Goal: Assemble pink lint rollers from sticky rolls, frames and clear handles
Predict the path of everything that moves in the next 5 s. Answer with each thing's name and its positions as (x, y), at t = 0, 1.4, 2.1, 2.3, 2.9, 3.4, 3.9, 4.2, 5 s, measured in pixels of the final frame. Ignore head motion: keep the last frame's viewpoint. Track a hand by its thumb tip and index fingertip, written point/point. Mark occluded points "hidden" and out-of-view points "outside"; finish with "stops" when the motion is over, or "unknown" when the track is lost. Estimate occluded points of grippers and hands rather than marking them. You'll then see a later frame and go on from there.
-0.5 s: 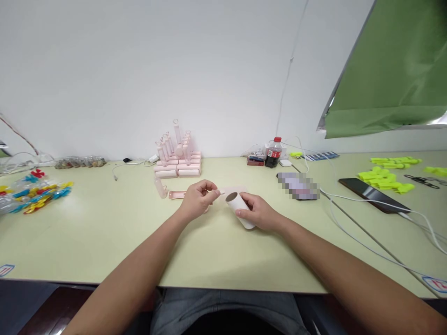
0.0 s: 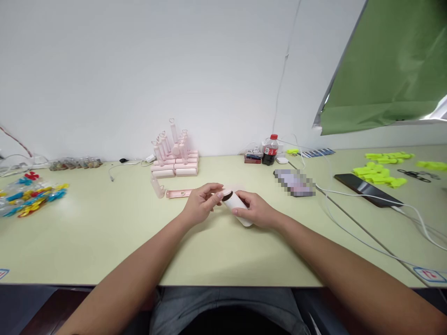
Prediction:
white sticky roll: (237, 208) (240, 207) (241, 208) (241, 212) (243, 196) (237, 185) (234, 188) stops
round pink end cap: (226, 192) (233, 192) (238, 190) hidden hidden hidden hidden hidden hidden
round pink end cap: hidden hidden hidden hidden (218, 200) (217, 188) stops
left hand: (224, 194)/(224, 189) (229, 216)/(234, 191) (208, 210)/(202, 207) (207, 212)/(202, 210) (222, 200)/(212, 203) (214, 187)/(215, 177) (213, 186)/(215, 177) (213, 185)/(213, 174) (217, 188)/(217, 180)
right hand: (231, 212)/(229, 205) (233, 209)/(232, 204) (236, 200)/(237, 192) (236, 199)/(238, 195) (249, 181)/(250, 182) (249, 179)/(258, 187) (248, 181)/(254, 191) stops

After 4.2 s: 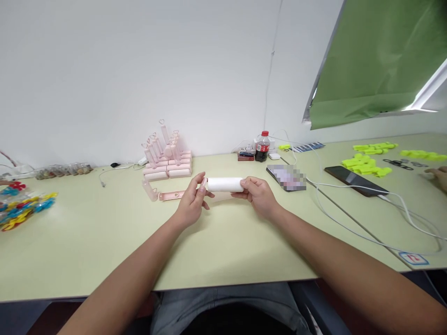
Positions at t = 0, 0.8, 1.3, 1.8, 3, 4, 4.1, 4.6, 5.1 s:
white sticky roll: (226, 184) (227, 184) (226, 186) (233, 183) (227, 192) (227, 208) (229, 210) (224, 216) (223, 216)
round pink end cap: (206, 184) (208, 185) (208, 185) (212, 189) (212, 201) hidden hidden hidden hidden
pink roller frame: (172, 195) (172, 195) (172, 195) (172, 195) (190, 202) (215, 195) (220, 201) (224, 205) (223, 201)
left hand: (206, 185)/(206, 174) (210, 187)/(210, 179) (210, 189)/(209, 178) (216, 193)/(217, 183) (200, 200)/(196, 197) (225, 201)/(216, 194) (226, 205)/(220, 198) (226, 211)/(232, 198) (223, 204)/(232, 196)
right hand: (240, 180)/(246, 190) (241, 178)/(247, 189) (240, 180)/(244, 188) (250, 175)/(231, 179) (239, 178)/(218, 194) (232, 189)/(210, 203) (232, 191)/(212, 205) (225, 190)/(211, 212) (229, 186)/(208, 207)

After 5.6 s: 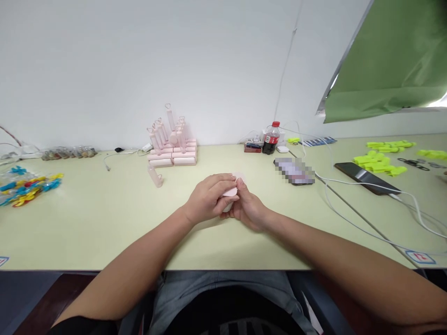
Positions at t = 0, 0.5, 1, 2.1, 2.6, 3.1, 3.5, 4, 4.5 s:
white sticky roll: (228, 205) (226, 207) hidden (223, 195) (249, 170) (247, 178) (246, 182) (243, 184) (239, 189)
pink roller frame: (230, 193) (229, 196) (230, 194) (213, 201) (240, 169) (238, 179) (237, 184) (234, 187) (231, 192)
clear tube handle: (154, 176) (154, 176) (154, 176) (154, 176) (177, 175) (198, 174) (220, 186) (220, 188) (219, 192)
left hand: (235, 196)/(240, 186) (234, 197)/(237, 191) (234, 196)/(235, 191) (215, 176)/(218, 172) (158, 172)/(146, 166) (207, 177)/(196, 180) (223, 192)/(224, 189) (224, 195)/(225, 186) (221, 196)/(221, 190)
right hand: (239, 176)/(221, 201) (239, 181)/(221, 206) (235, 183)/(215, 196) (217, 209)/(216, 191) (241, 177)/(239, 171) (239, 178)/(237, 175) (238, 183)/(236, 175) (234, 184)/(233, 176) (228, 188)/(230, 179)

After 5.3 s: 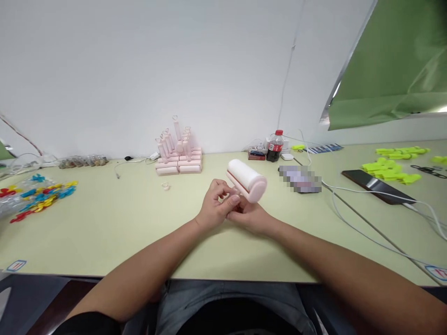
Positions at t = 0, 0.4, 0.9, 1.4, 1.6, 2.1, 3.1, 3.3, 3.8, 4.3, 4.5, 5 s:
white sticky roll: (246, 176) (267, 175) (290, 183) (290, 184) (292, 183) (295, 187) (271, 160) (245, 168) (223, 182) (225, 178) stops
pink roller frame: (242, 187) (261, 185) (276, 189) (277, 190) (279, 188) (282, 192) (268, 172) (248, 176) (229, 189) (230, 187) (233, 188) (235, 182)
clear tube handle: (234, 197) (250, 194) (256, 193) (255, 194) (256, 194) (258, 196) (257, 192) (251, 197) (242, 200) (242, 200) (244, 204) (211, 176)
pink cap with heart loop: (166, 186) (193, 191) (233, 198) (232, 200) (234, 200) (235, 201) (249, 211) (257, 218) (260, 222) (260, 222) (262, 227) (250, 207)
translucent roller cover: (231, 189) (231, 189) (231, 189) (231, 189) (231, 189) (231, 189) (231, 189) (233, 189) (205, 163) (222, 171) (228, 176) (226, 172)
left hand: (235, 193)/(233, 195) (172, 182)/(168, 180) (231, 193)/(224, 192) (233, 197)/(226, 211) (234, 198)/(226, 210) (237, 197)/(230, 210) (229, 192)/(227, 189) (227, 198)/(229, 182) (202, 170)/(202, 164) (213, 183)/(215, 171) (221, 188)/(224, 179) (242, 202)/(250, 198)
right hand: (227, 214)/(227, 210) (241, 205)/(240, 201) (241, 197)/(239, 194) (240, 195)/(236, 195) (240, 193)/(237, 196) (241, 197)/(237, 198) (245, 196)/(250, 198) (242, 196)/(244, 198) (235, 205)/(238, 200) (234, 204)/(237, 200) (233, 203)/(235, 198) (238, 189)/(232, 197)

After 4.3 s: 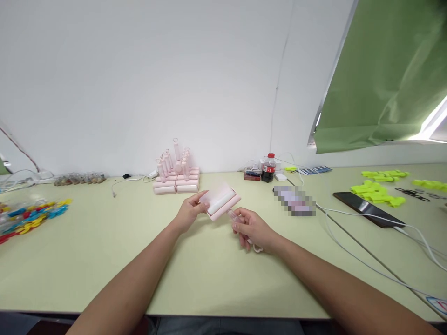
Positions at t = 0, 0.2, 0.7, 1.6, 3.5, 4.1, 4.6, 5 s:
white sticky roll: (221, 198) (224, 201) (223, 201) hidden hidden (180, 179) (234, 211) (228, 209)
pink roller frame: (226, 207) (230, 209) (232, 203) hidden (175, 175) (170, 179) (223, 210) (219, 207)
clear tube handle: (238, 222) (241, 227) (207, 196) (169, 161) hidden (153, 171) (203, 206) (198, 205)
pink cap with heart loop: (256, 247) (259, 251) (246, 231) hidden hidden (137, 165) (182, 202) (175, 203)
translucent roller cover: (217, 195) (223, 200) (221, 198) hidden hidden (181, 179) (232, 211) (226, 209)
left hand: (210, 203)/(212, 191) (218, 209)/(221, 199) (239, 224)/(246, 220) (172, 154)/(169, 153) (181, 179)/(166, 173) (181, 187)/(173, 188) (232, 224)/(229, 212) (214, 204)/(215, 211)
right hand: (230, 226)/(234, 221) (230, 225)/(232, 220) (234, 211)/(228, 218) (226, 226)/(224, 229) (227, 231)/(224, 230) (226, 228)/(222, 221) (232, 216)/(231, 209) (228, 208)/(226, 203)

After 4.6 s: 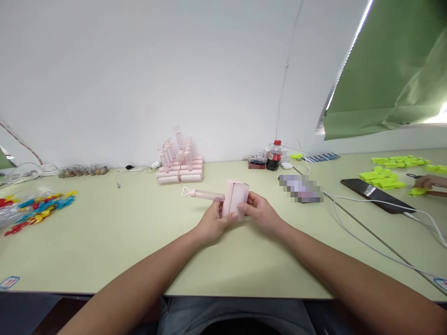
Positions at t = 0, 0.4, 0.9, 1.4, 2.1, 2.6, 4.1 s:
white sticky roll: (240, 199) (234, 197) (229, 191) (208, 181) (208, 185) (211, 187) (233, 192)
pink roller frame: (228, 198) (224, 196) (219, 191) (199, 182) (200, 185) (203, 187) (224, 192)
clear tube handle: (209, 195) (203, 194) (199, 192) (180, 186) (182, 185) (184, 184) (204, 194)
pink cap with heart loop: (187, 192) (181, 193) (177, 193) (161, 189) (161, 184) (163, 183) (184, 195)
translucent roller cover: (240, 199) (234, 197) (228, 191) (245, 180) (246, 189) (241, 190) (247, 185)
left hand: (239, 212)/(234, 201) (220, 193)/(221, 199) (216, 190)/(220, 194) (198, 182)/(199, 185) (199, 182)/(199, 187) (201, 183)/(200, 189) (223, 197)/(224, 202)
right hand: (238, 204)/(237, 198) (235, 197)/(231, 192) (227, 196)/(224, 181) (243, 188)/(246, 173) (243, 193)/(250, 184) (252, 195)/(248, 183) (226, 204)/(226, 194)

